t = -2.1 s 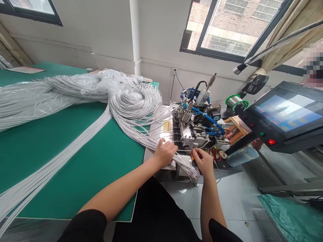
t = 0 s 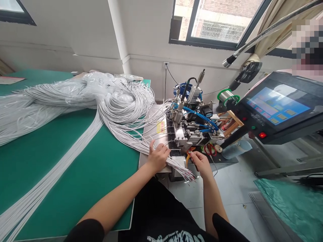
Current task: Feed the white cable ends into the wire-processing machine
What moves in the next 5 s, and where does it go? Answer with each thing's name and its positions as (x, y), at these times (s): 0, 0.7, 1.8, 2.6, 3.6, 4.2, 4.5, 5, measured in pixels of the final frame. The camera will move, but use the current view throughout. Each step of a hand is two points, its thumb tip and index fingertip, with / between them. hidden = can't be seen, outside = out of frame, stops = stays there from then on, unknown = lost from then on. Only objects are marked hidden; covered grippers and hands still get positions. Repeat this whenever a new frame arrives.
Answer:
left hand: (165, 153)/(170, 151) (173, 158)/(177, 153) (168, 154)/(173, 151) (168, 153)/(172, 151) (168, 154)/(173, 151) (171, 153)/(174, 149) (170, 154)/(173, 155) (165, 152)/(172, 150)
right hand: (191, 152)/(191, 158) (188, 158)/(183, 155) (184, 150)/(184, 153) (186, 151)/(188, 156) (188, 171)/(190, 174) (189, 145)/(188, 148) (186, 146)/(185, 149) (184, 148)/(184, 152)

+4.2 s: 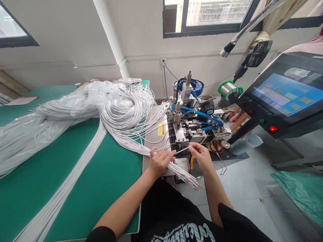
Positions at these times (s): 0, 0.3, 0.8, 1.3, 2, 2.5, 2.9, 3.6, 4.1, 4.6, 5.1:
right hand: (189, 147)/(189, 150) (187, 148)/(186, 150) (185, 149)/(187, 153) (185, 149)/(185, 153) (185, 151)/(186, 155) (185, 151)/(187, 156) (184, 151)/(186, 155) (185, 151)/(187, 155) (184, 151)/(187, 156) (184, 151)/(187, 156) (190, 152)/(191, 157)

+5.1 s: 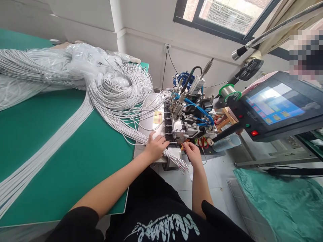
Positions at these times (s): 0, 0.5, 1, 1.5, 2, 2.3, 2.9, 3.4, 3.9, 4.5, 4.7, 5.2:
bundle of white cables: (133, 133) (131, 133) (132, 133) (132, 134) (133, 133) (135, 133) (137, 134) (137, 134) (138, 134) (137, 131) stops
single white cable: hidden hidden hidden hidden hidden hidden hidden (179, 147) (179, 143) (174, 141) stops
left hand: (161, 146)/(168, 144) (164, 141)/(164, 144) (163, 142)/(166, 144) (164, 142)/(169, 142) (163, 143)/(169, 143) (163, 142)/(170, 142) (164, 144)/(169, 143) (164, 143)/(172, 141) (169, 147)/(176, 144) (166, 144)/(170, 142) stops
right hand: (184, 143)/(183, 148) (184, 145)/(183, 149) (182, 145)/(180, 144) (182, 144)/(180, 146) (179, 142)/(180, 147) (179, 142)/(180, 147) (185, 160)/(185, 163) (186, 146)/(184, 148) (184, 140)/(182, 143) (179, 141)/(179, 146) stops

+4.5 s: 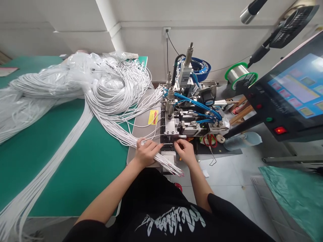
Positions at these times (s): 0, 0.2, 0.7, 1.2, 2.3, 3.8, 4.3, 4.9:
single white cable: hidden hidden hidden hidden (166, 152) (168, 145) (169, 145) (169, 147)
right hand: (175, 143)/(176, 148) (175, 144)/(176, 149) (175, 144)/(176, 149) (177, 145)/(178, 151) (174, 152)/(173, 155) (174, 143)/(177, 149) (178, 148)/(179, 153) (176, 148)/(177, 152)

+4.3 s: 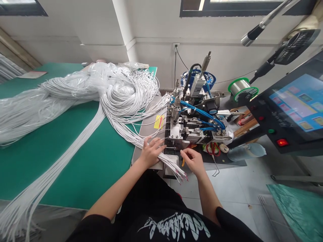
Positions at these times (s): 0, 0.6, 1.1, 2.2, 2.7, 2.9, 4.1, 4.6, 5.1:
right hand: (181, 152)/(182, 158) (180, 152)/(180, 156) (178, 152)/(178, 155) (179, 147)/(178, 151) (178, 148)/(178, 152) (178, 148)/(178, 152) (171, 163)/(173, 166) (175, 155)/(174, 158) (181, 151)/(181, 154)

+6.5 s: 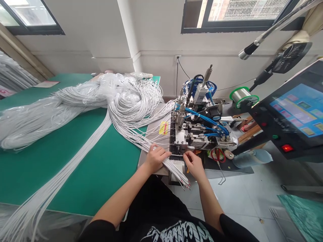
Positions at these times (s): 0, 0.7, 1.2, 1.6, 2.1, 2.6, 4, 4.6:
right hand: (184, 155)/(184, 159) (183, 154)/(184, 159) (183, 154)/(184, 159) (183, 154)/(184, 159) (183, 154)/(185, 159) (184, 154)/(186, 161) (178, 181)/(181, 184) (176, 182)/(177, 182)

